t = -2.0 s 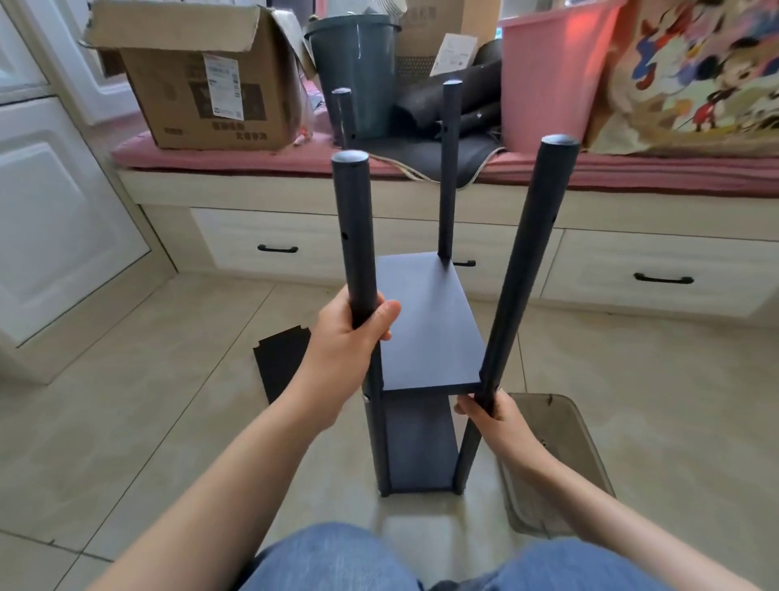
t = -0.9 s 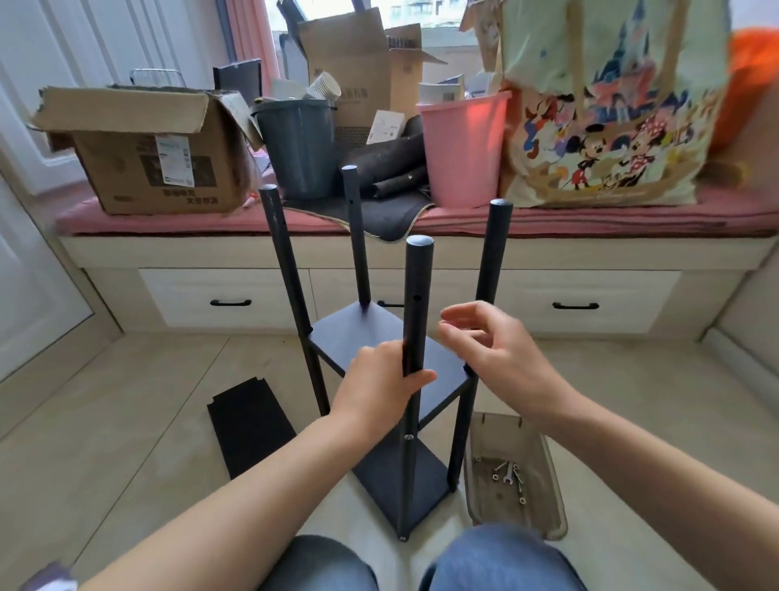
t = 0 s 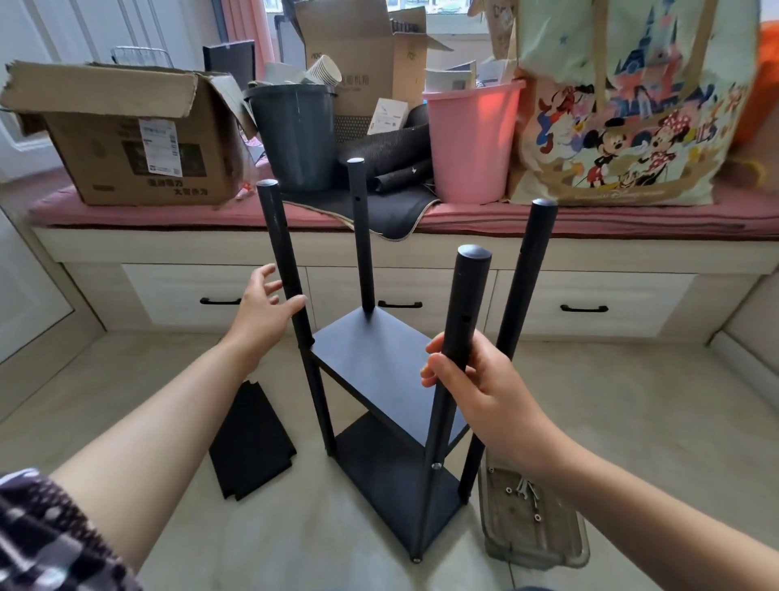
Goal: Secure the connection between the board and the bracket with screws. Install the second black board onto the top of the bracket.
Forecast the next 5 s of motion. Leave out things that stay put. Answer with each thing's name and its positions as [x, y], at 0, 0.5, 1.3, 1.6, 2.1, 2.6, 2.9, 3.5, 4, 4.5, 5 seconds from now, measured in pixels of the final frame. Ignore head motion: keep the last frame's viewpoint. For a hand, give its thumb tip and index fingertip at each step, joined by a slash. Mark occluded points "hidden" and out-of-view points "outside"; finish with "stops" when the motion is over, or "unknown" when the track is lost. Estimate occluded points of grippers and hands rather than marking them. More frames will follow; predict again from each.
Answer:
black four-post shelf frame: [389, 372] [393, 371] [393, 388] stops
black board with notched corners: [250, 440] [250, 440] [250, 440] [250, 440] [250, 440] [250, 440] [250, 440] [250, 440] [241, 435] [234, 442] [224, 446]
left hand: [303, 293]/[275, 264] [298, 305]/[283, 283] [295, 372]/[273, 350] [296, 377]/[273, 354] [286, 381]/[272, 360] [181, 493]/[182, 488] [154, 544]/[155, 540] [199, 517]/[200, 509] [221, 498]/[210, 497] [220, 506]/[219, 505] [186, 485]/[198, 488]
right hand: [431, 356]/[429, 355] [483, 340]/[482, 336] [516, 315]/[519, 305] [516, 316]/[518, 304] [515, 339]/[529, 333] [373, 442]/[375, 440] [245, 503]/[250, 494] [245, 485]/[260, 479] [269, 470]/[295, 457] [263, 477]/[279, 475] [236, 480]/[244, 477]

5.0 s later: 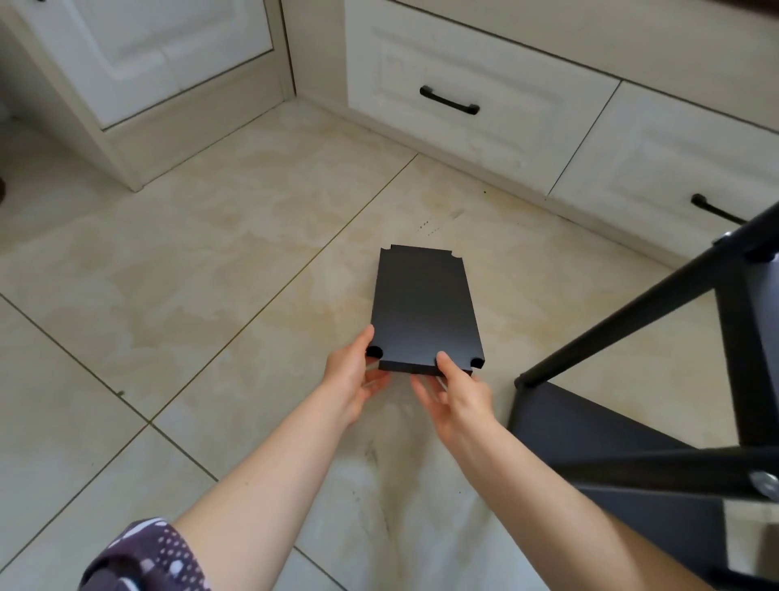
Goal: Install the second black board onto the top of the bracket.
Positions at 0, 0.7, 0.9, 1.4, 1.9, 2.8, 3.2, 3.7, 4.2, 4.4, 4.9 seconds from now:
black board with notched corners: [425, 307] [381, 344] [373, 336] hidden hidden hidden hidden hidden hidden hidden hidden
left hand: [371, 331]/[381, 340] [274, 369]/[302, 384] [203, 400]/[235, 426] unknown
right hand: [432, 360]/[436, 357] [478, 454]/[469, 418] unknown

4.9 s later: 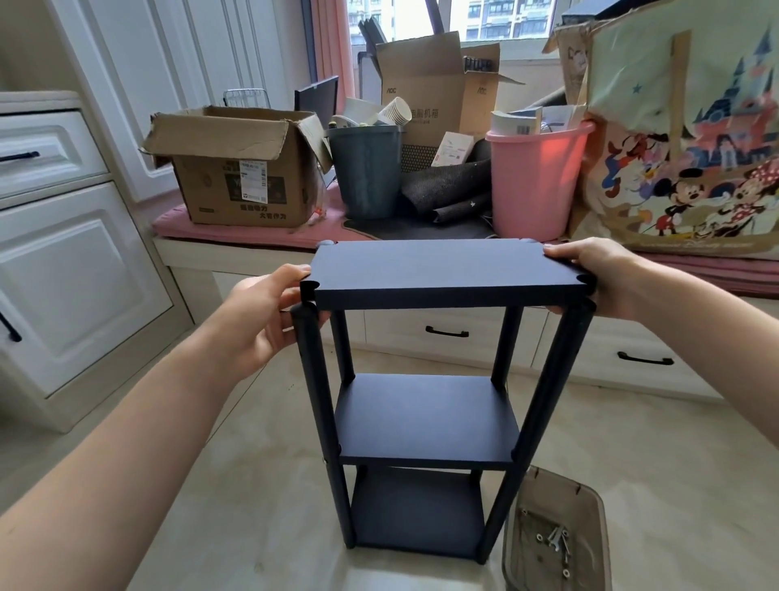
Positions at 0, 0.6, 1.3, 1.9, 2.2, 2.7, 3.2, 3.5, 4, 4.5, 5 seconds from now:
black board with notched corners: [443, 269] [439, 273] [439, 274] [434, 277] [433, 276] [433, 277] [433, 278] [428, 279] stops
left hand: [311, 268]/[320, 277] [311, 277]/[320, 290] [320, 277]/[324, 293] [312, 276]/[317, 288] [311, 273]/[316, 289] [306, 277]/[313, 283] [480, 342]/[485, 336] [584, 356]/[573, 352] [586, 352]/[579, 349] [592, 354]/[581, 362] [525, 291]/[526, 285]
right hand: [539, 255]/[540, 268] [535, 253]/[536, 266] [534, 250]/[533, 267] [539, 253]/[536, 265] [541, 256]/[541, 267] [539, 260]/[535, 270] [540, 259]/[536, 271] [540, 260]/[537, 271] [543, 256]/[541, 268] [545, 256]/[543, 268] [554, 252]/[529, 281]

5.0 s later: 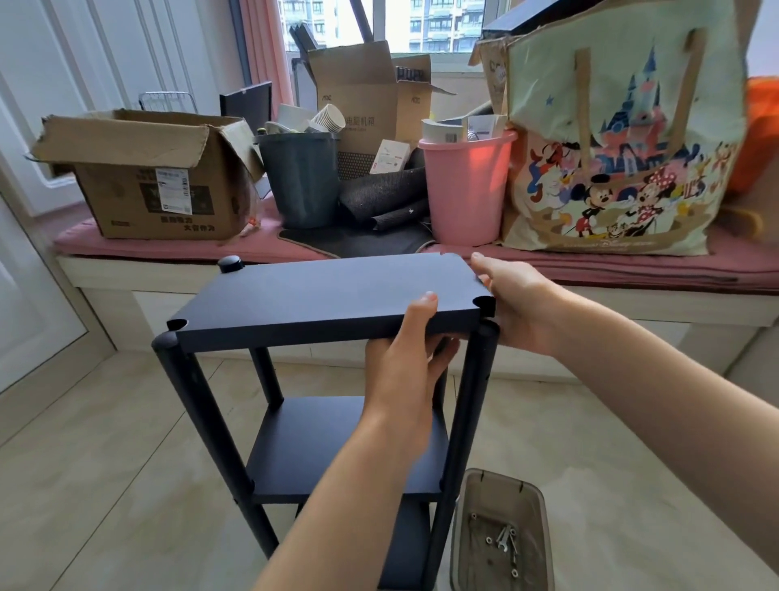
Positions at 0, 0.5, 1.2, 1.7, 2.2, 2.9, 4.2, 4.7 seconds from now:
black board with notched corners: [335, 296] [334, 299] [336, 299] [335, 309] [337, 308] [338, 322] [340, 326] [342, 339]
left hand: [435, 301]/[439, 294] [442, 309]/[444, 309] [442, 318]/[459, 332] [439, 335]/[451, 322] [295, 304]/[299, 296] [293, 328]/[296, 306] [291, 337]/[298, 313] [297, 351]/[307, 330]
right hand: [468, 258]/[446, 289] [462, 360]/[451, 328] [464, 356]/[460, 336] [488, 312]/[448, 332] [442, 299]/[428, 301] [440, 318]/[424, 323] [443, 318]/[426, 323] [439, 337]/[427, 342]

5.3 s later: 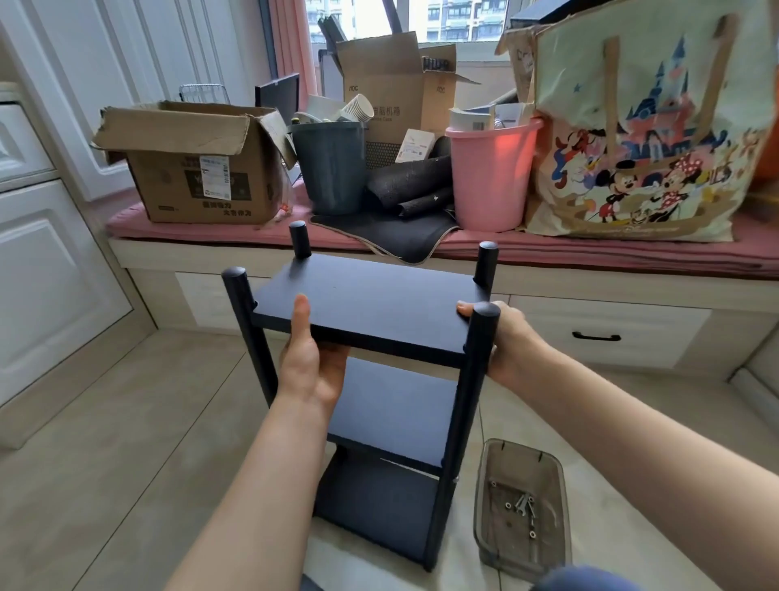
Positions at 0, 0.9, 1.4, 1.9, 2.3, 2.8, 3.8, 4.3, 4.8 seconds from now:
black four-post shelf frame: [375, 408] [367, 418] [364, 416] [352, 426] [342, 418] [337, 414] [339, 417] [339, 420] [327, 439]
black board with notched corners: [370, 303] [360, 307] [354, 305] [335, 310] [326, 307] [320, 310] [327, 310] [326, 307] [306, 322]
left hand: [307, 293]/[329, 294] [473, 401]/[446, 321] [458, 397]/[434, 331] [383, 415]/[386, 327] [387, 380]/[363, 317] [403, 325]/[396, 326] [417, 328]/[420, 337] [414, 327]/[424, 332] [358, 361]/[373, 364]
right hand: [457, 313]/[460, 317] [445, 329]/[449, 336] [433, 331]/[437, 335] [477, 333]/[470, 329] [413, 339]/[408, 326] [417, 352]/[413, 331] [425, 356]/[418, 330] [423, 357]/[416, 325] [403, 363]/[423, 288]

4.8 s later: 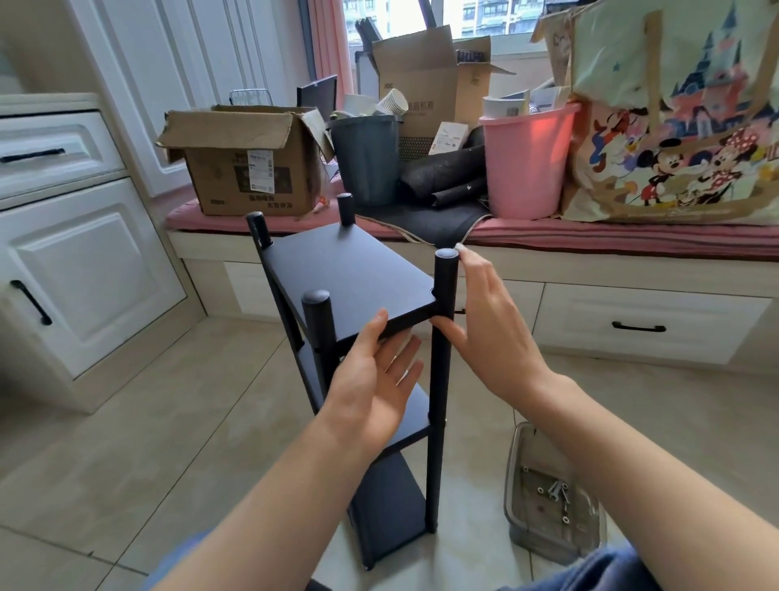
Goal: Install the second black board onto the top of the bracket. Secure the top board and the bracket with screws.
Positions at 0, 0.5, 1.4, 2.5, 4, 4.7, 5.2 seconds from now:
black four-post shelf frame: [363, 396] [363, 392] [397, 374] [406, 372] [449, 364] [478, 352] [483, 353]
black board with notched corners: [347, 278] [350, 278] [382, 264] [389, 261] [418, 260] [446, 263] [448, 266]
left hand: [393, 312]/[407, 317] [354, 374]/[341, 410] [454, 338]/[430, 277] [447, 306]/[454, 275] [463, 304]/[477, 274] [503, 303]/[483, 280] [503, 300]/[485, 285]
right hand: [435, 320]/[454, 249] [471, 310]/[424, 280] [451, 317]/[438, 275] [444, 340]/[445, 333] [567, 465]/[562, 460] [542, 487]/[539, 485] [545, 487]/[543, 493]

